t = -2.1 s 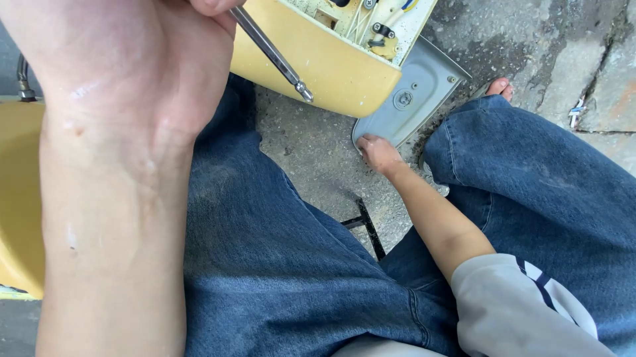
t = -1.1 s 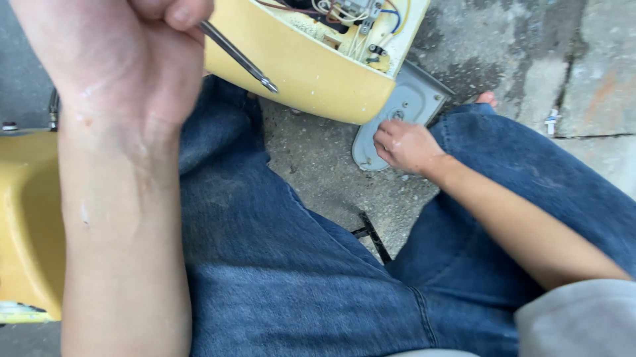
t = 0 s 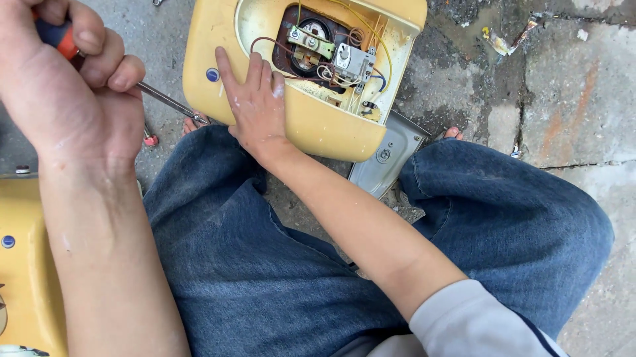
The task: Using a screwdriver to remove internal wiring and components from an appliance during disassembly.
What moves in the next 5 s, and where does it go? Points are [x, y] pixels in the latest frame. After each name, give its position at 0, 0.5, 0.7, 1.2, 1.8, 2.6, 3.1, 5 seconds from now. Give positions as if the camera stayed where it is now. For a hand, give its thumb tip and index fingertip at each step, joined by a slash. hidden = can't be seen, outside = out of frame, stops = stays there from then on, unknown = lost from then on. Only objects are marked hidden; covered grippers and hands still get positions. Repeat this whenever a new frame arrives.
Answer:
orange and grey screwdriver: [81, 58] [90, 38] [105, 33] outside outside outside [377, 7] [417, 60]
left hand: outside/[46, 22] outside/[77, 8] outside outside outside outside/[386, 9] outside/[383, 31] [416, 80]/[401, 41]
right hand: [241, 122]/[224, 47] [255, 143]/[227, 81] [291, 162]/[271, 106] [404, 116]/[399, 109] [397, 127]/[391, 109] [393, 127]/[387, 111] [389, 116]/[386, 105] [441, 40]/[452, 41]

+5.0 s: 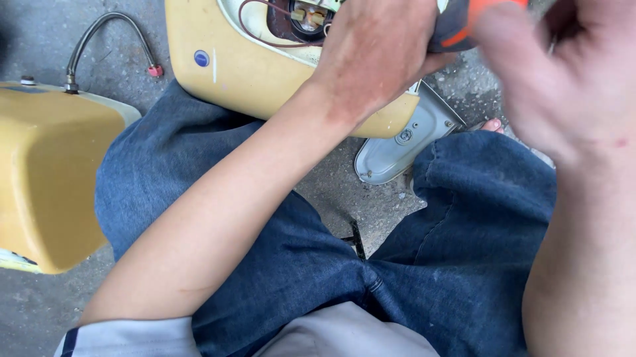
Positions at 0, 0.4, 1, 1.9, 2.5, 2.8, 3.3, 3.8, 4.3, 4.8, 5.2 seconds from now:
orange and grey screwdriver: [455, 28] [456, 30] [460, 35] [454, 34] [437, 56] [458, 47] [455, 54] [446, 52] [452, 53] [463, 55] [461, 49]
left hand: [450, 53]/outside [452, 55]/[447, 15] [460, 63]/[473, 1] [454, 74]/[450, 49] [442, 73]/[441, 65] [427, 80]/[464, 47] [457, 85]/[448, 65] [435, 76]/[461, 25] [424, 86]/[446, 59] [482, 70]/[445, 69] [436, 85]/[450, 74]
right hand: [493, 4]/[508, 6] outside/[500, 16] [478, 59]/[498, 29] [461, 1]/outside outside/[501, 8] [460, 34]/outside [486, 17]/[506, 21] [440, 27]/[472, 40] [444, 66]/[487, 10] [494, 27]/[529, 36] [438, 58]/[477, 39]

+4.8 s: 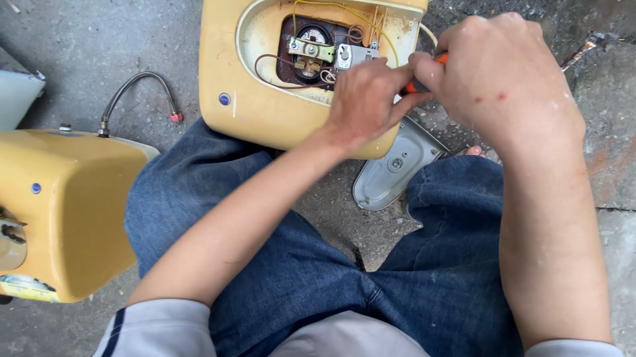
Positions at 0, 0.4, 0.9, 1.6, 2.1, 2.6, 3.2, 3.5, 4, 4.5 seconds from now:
orange and grey screwdriver: [417, 81] [414, 76] [399, 80] [399, 79] [384, 81] [383, 101] [405, 81] [415, 87] [409, 88] [402, 89]
left hand: [434, 92]/[408, 93] [401, 104]/[411, 96] [406, 98]/[400, 84] [399, 96]/[393, 88] [391, 96]/[392, 93] [345, 96]/[351, 71] [328, 88]/[334, 85] [348, 93]/[347, 75] [369, 113]/[372, 105] [399, 108]/[394, 99]
right hand: [433, 59]/[461, 65] [396, 82]/[424, 68] [430, 36]/[438, 47] [431, 45]/[458, 58] [385, 51]/[423, 67] [384, 104]/[431, 116] [461, 88]/[456, 71] [461, 100]/[468, 96] [387, 69]/[398, 75] [380, 82]/[433, 107]

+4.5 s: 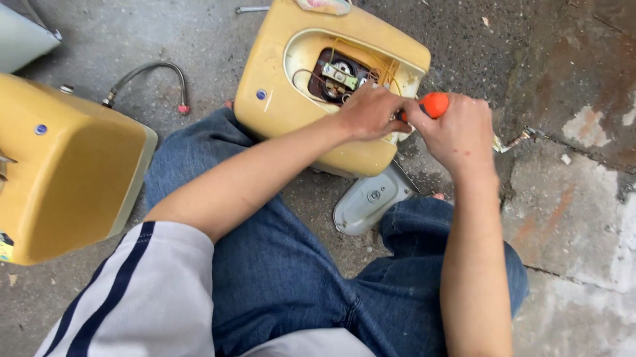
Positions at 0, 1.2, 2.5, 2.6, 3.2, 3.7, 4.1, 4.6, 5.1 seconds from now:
orange and grey screwdriver: [415, 111] [415, 109] [433, 110] [440, 105] [443, 104] [448, 102] [433, 113] [436, 101] [441, 100]
left hand: [409, 128]/[405, 121] [411, 123]/[407, 119] [425, 129]/[433, 117] [439, 125]/[435, 107] [422, 123]/[450, 86] [434, 124]/[438, 97] [422, 131]/[444, 98] [435, 120]/[428, 110] [427, 118]/[444, 99]
right hand: [403, 100]/[438, 126] [404, 115]/[428, 110] [438, 120]/[444, 92] [433, 111]/[457, 82] [439, 109]/[460, 93] [441, 98]/[470, 82] [431, 127]/[442, 92] [438, 105]/[456, 79] [438, 101]/[468, 81]

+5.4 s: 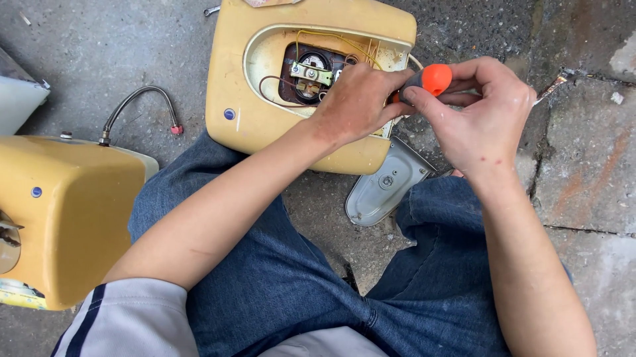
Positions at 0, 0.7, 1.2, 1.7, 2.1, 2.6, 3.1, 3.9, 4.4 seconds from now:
orange and grey screwdriver: [417, 85] [423, 88] [409, 99] [407, 96] [414, 94] [402, 90] [401, 93] [402, 91] [400, 98]
left hand: [413, 107]/[409, 92] [411, 108]/[413, 75] [394, 117]/[406, 98] [392, 116]/[416, 94] [404, 110]/[402, 92] [395, 111]/[386, 96] [394, 114]/[390, 86] [391, 118]/[404, 78] [393, 115]/[401, 82]
right hand: [415, 92]/[442, 78] [410, 85]/[442, 58] [392, 119]/[409, 71] [420, 115]/[419, 70] [416, 99]/[438, 64] [397, 96]/[420, 65] [399, 105]/[412, 60] [415, 104]/[424, 52] [401, 106]/[404, 52]

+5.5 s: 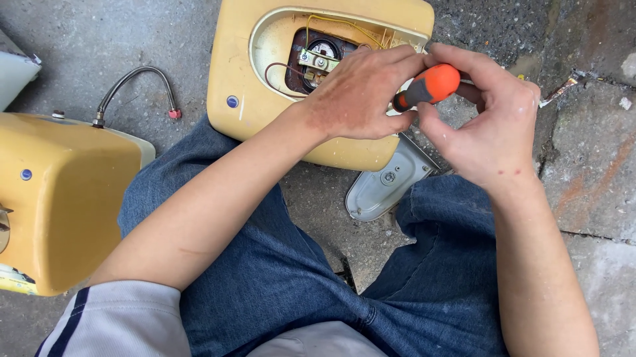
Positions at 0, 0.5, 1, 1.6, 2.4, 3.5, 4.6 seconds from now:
orange and grey screwdriver: [415, 92] [418, 89] [422, 94] [419, 94] [424, 77] [383, 73] [205, 166]
left hand: [408, 114]/[426, 72] [408, 110]/[423, 74] [411, 115]/[410, 84] [414, 114]/[430, 69] [434, 100]/[419, 63] [418, 78]/[383, 64] [108, 183]/[125, 174]
right hand: [429, 108]/[437, 47] [437, 105]/[440, 49] [423, 101]/[444, 46] [429, 113]/[438, 52] [387, 114]/[393, 97] [406, 124]/[401, 112] [452, 185]/[450, 174]

